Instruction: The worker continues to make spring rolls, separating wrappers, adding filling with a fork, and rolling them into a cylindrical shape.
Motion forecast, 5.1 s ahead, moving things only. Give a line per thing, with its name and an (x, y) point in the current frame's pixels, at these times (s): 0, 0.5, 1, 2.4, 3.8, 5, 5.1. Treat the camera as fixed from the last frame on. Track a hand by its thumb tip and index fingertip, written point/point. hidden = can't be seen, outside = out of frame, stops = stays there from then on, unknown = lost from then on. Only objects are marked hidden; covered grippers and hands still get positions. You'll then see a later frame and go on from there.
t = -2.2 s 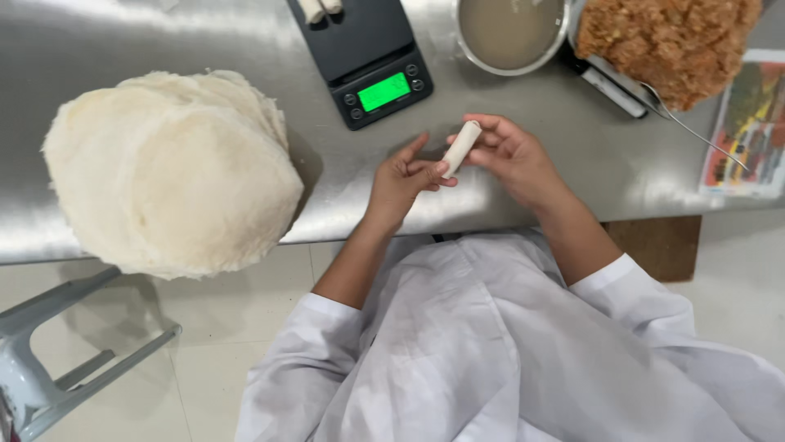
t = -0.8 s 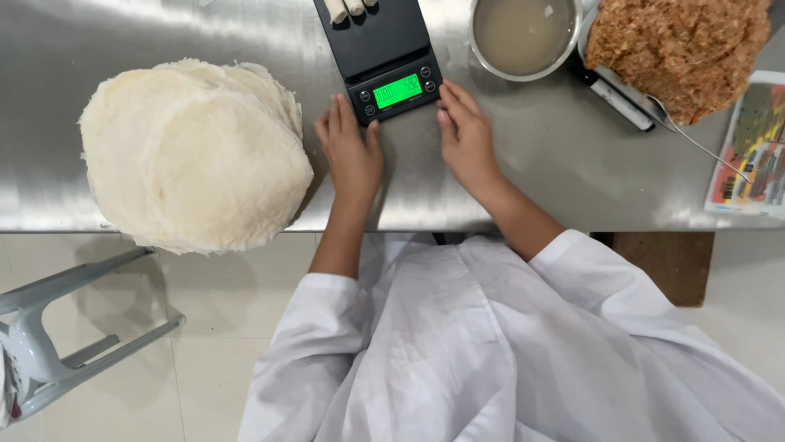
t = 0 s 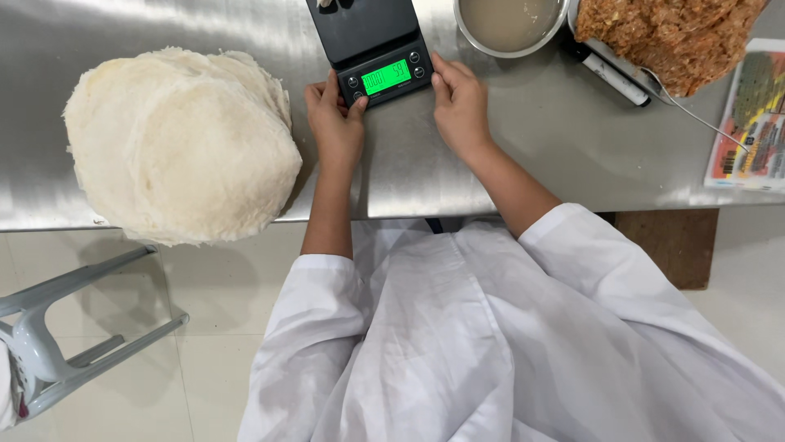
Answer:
small stack of wrappers: (218, 160) (215, 156) (509, 144) (478, 135) (513, 143) (507, 149) (507, 149)
left hand: (362, 100)/(332, 67) (301, 152)/(266, 134) (421, 174)/(415, 163) (418, 167)/(429, 166) (451, 170)/(451, 167) (454, 177)/(454, 177) (450, 177)/(450, 176)
right hand: (437, 75)/(432, 54) (473, 131)/(464, 117) (567, 138)/(529, 119) (508, 156)/(510, 152) (492, 187)/(475, 177) (464, 179)/(461, 180) (466, 175)/(462, 179)

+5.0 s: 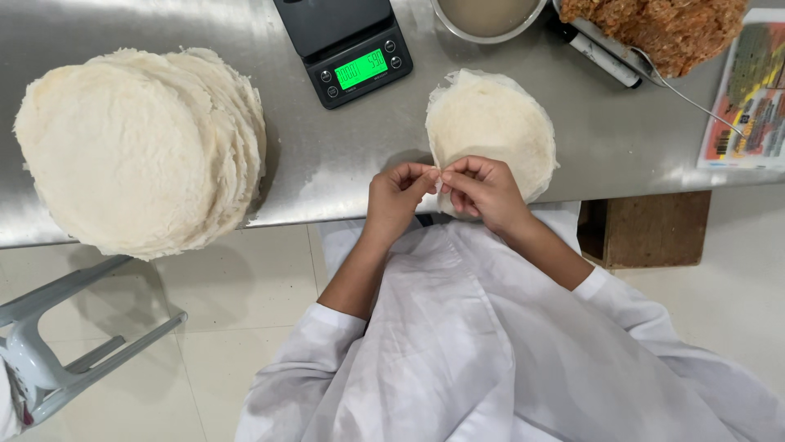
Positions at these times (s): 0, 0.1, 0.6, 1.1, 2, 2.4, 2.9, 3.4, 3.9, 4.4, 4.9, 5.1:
small stack of wrappers: (491, 139) (491, 139) (489, 136) (486, 130) (479, 158) (486, 167) (480, 185) (478, 190) (468, 189) (448, 195) (391, 172) (389, 190)
single thin wrapper: hidden hidden hidden hidden hidden hidden hidden hidden hidden (471, 164) (561, 134) (592, 124)
left hand: (436, 172)/(436, 172) (431, 172)/(432, 171) (428, 177)/(426, 169) (425, 177)/(417, 158) (421, 168)/(420, 156) (424, 172)/(431, 150) (436, 168)/(450, 147) (441, 162)/(451, 152) (441, 159)/(450, 150) (417, 156)/(426, 148) (327, 160)/(341, 155) (333, 160)/(345, 158)
right hand: (446, 174)/(443, 176) (448, 171)/(444, 174) (446, 172)/(446, 171) (451, 170)/(441, 167) (463, 153)/(462, 145) (477, 152)/(456, 137) (470, 150)/(462, 140) (454, 173)/(458, 154) (477, 162)/(465, 152) (502, 137)/(500, 131) (596, 98)/(604, 98) (649, 86)/(668, 84)

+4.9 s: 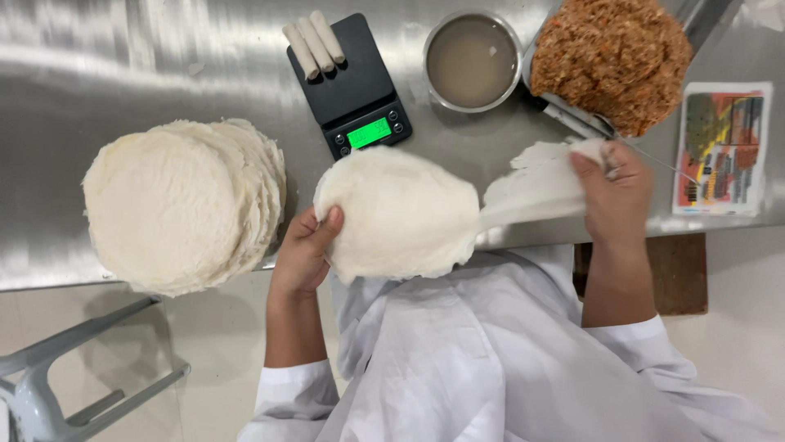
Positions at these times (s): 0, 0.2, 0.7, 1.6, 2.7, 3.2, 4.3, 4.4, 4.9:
small stack of wrappers: (397, 215) (396, 232) (379, 216) (362, 214) stops
single thin wrapper: (546, 184) (573, 176) (516, 194) (501, 169) (489, 180) (472, 182) stops
metal fork: (650, 160) (650, 160) (650, 160) (650, 160) (650, 160) (650, 160) (656, 132) (654, 132) (657, 138)
left hand: (343, 206)/(355, 203) (347, 207)/(357, 206) (382, 207)/(377, 198) (410, 251)/(405, 251) (443, 230)/(438, 226) (442, 221)/(440, 215) (454, 239)/(465, 232) (454, 239)/(465, 232) (453, 239)/(463, 238)
right hand: (571, 155)/(578, 155) (615, 144)/(632, 143) (548, 169)/(546, 160) (419, 184)/(424, 188) (516, 183)/(515, 164) (511, 211)/(505, 203) (705, 159)/(658, 130) (694, 174)/(653, 132) (659, 148)/(660, 141)

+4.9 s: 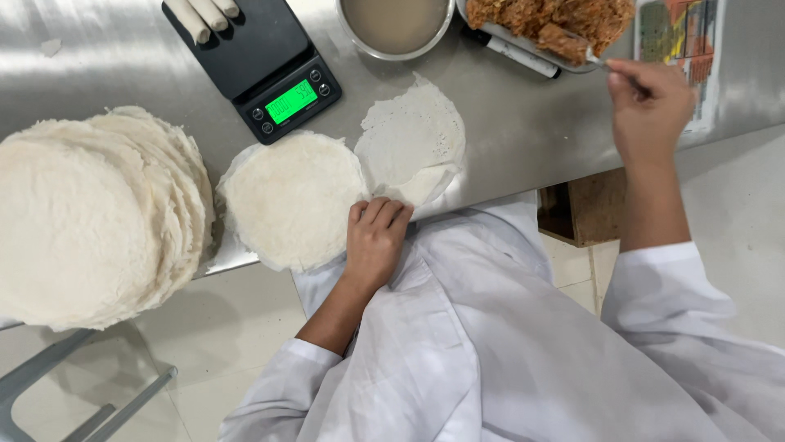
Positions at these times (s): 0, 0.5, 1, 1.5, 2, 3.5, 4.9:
metal fork: (604, 63) (450, 174) (610, 83) (624, 73) (455, 188) (609, 84) (609, 84)
left hand: (401, 211)/(410, 208) (406, 211)/(403, 209) (412, 207)/(404, 199) (411, 202)/(412, 204) (414, 207)/(412, 205) (410, 166)/(401, 162) (382, 169)/(374, 153)
right hand: (607, 73)/(606, 66) (477, 181)/(462, 176) (635, 100)/(628, 103) (659, 79)/(646, 89) (494, 186)/(479, 185) (463, 156)/(452, 146) (410, 177)/(399, 172)

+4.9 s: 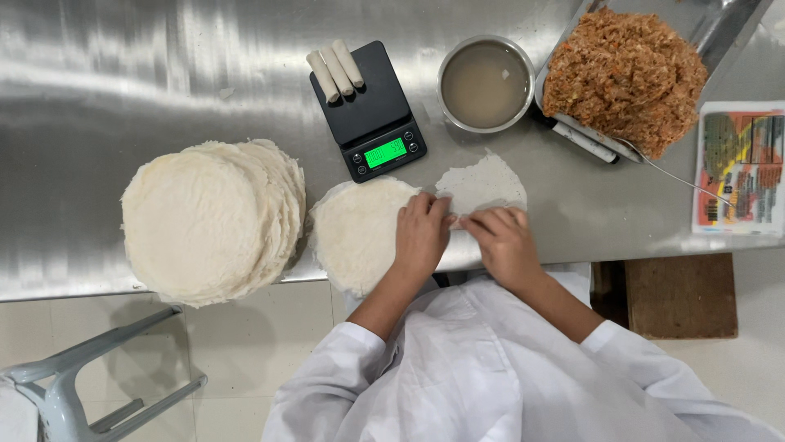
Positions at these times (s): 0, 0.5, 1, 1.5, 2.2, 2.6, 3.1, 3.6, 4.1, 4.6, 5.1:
left hand: (451, 218)/(446, 204) (456, 227)/(461, 221) (470, 223)/(493, 219) (465, 225)/(473, 222) (463, 224)/(482, 211) (459, 226)/(475, 204) (461, 207)/(472, 206) (459, 208)/(473, 204) (471, 229)/(480, 213) (472, 232)/(486, 212) (473, 233)/(487, 213)
right hand: (476, 227)/(466, 222) (472, 228)/(458, 223) (503, 229)/(501, 219) (483, 229)/(477, 223) (493, 230)/(494, 212) (490, 230)/(488, 209) (488, 200)/(487, 193) (488, 211)/(482, 199) (502, 204)/(498, 199) (493, 216)/(494, 207) (521, 216)/(524, 212)

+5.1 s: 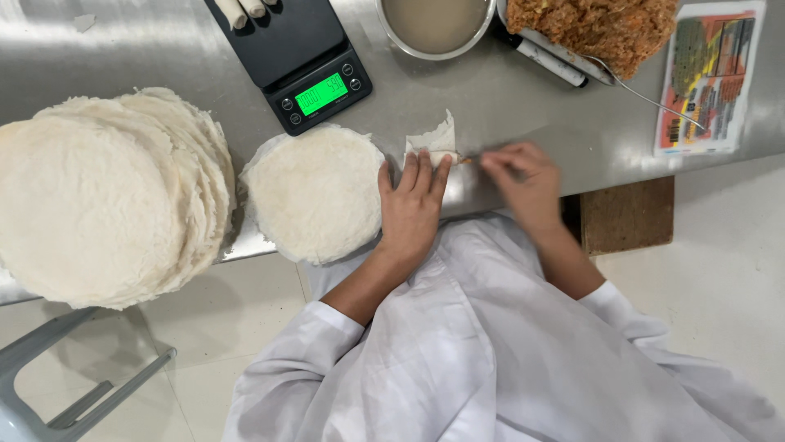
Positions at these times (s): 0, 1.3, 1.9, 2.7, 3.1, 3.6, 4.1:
right hand: (485, 158)/(487, 153) (460, 172)/(462, 169) (589, 129)/(578, 67) (570, 99)/(567, 85) (490, 90)/(482, 51) (499, 91)/(443, 79) (448, 134)/(403, 139)

